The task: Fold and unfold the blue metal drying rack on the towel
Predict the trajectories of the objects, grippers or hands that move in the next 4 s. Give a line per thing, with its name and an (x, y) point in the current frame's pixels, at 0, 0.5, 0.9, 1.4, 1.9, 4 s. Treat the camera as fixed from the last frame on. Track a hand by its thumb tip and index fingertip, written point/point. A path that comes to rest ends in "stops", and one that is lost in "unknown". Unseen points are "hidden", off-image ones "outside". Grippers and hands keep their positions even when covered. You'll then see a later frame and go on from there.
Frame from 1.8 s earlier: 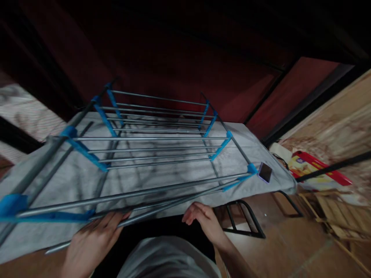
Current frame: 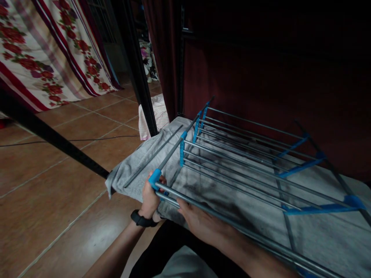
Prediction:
blue and gray metal rack: (242, 182) (238, 178) (238, 181) (240, 182) (240, 182) (241, 174)
right hand: (181, 210)/(175, 202) (188, 206)/(184, 202) (187, 206)/(184, 205) (185, 207)/(184, 208) stops

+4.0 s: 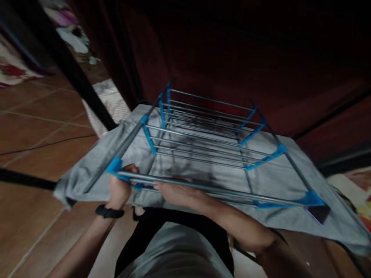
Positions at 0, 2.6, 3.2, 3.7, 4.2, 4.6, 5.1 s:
blue and gray metal rack: (203, 151) hidden (208, 150) (210, 145) stops
right hand: (154, 193)/(154, 195) (200, 219)/(191, 207) (290, 146)/(286, 145) (276, 145)/(275, 147) stops

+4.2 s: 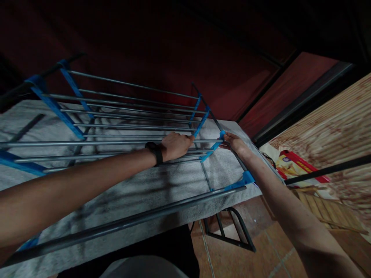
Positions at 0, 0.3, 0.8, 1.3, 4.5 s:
blue and gray metal rack: (145, 151) (146, 151) (146, 150) (147, 149) (137, 154)
gray metal rod: (135, 143) (134, 146) (133, 147) stops
right hand: (221, 134)/(220, 135) (220, 134)/(220, 135) (220, 133)/(221, 136) (221, 135)/(220, 137) (215, 143)/(210, 135)

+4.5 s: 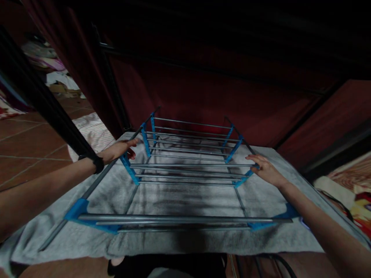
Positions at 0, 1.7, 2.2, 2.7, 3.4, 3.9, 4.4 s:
right hand: (252, 167)/(245, 160) (190, 135)/(192, 135) (189, 137)/(192, 137) (189, 137)/(192, 137) stops

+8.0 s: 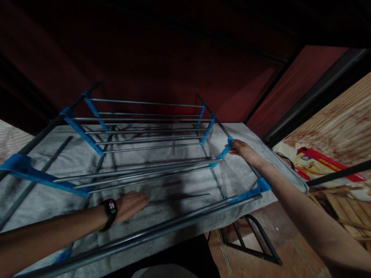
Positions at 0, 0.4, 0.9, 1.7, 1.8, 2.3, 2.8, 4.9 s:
left hand: (144, 204)/(145, 209) (170, 172)/(174, 167) (172, 165)/(168, 166) (172, 165)/(168, 164) (173, 164)/(169, 165) (174, 165)/(170, 167) (172, 164)/(168, 165) (176, 164)/(169, 169)

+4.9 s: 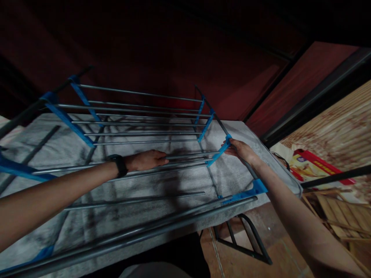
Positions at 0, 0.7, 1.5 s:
blue and gray metal rack: (151, 157) (150, 162) (145, 164)
left hand: (171, 161)/(165, 166) (41, 139)/(43, 147) (13, 135)/(39, 149)
right hand: (230, 141)/(226, 143) (151, 162)/(147, 160) (111, 172)/(115, 172)

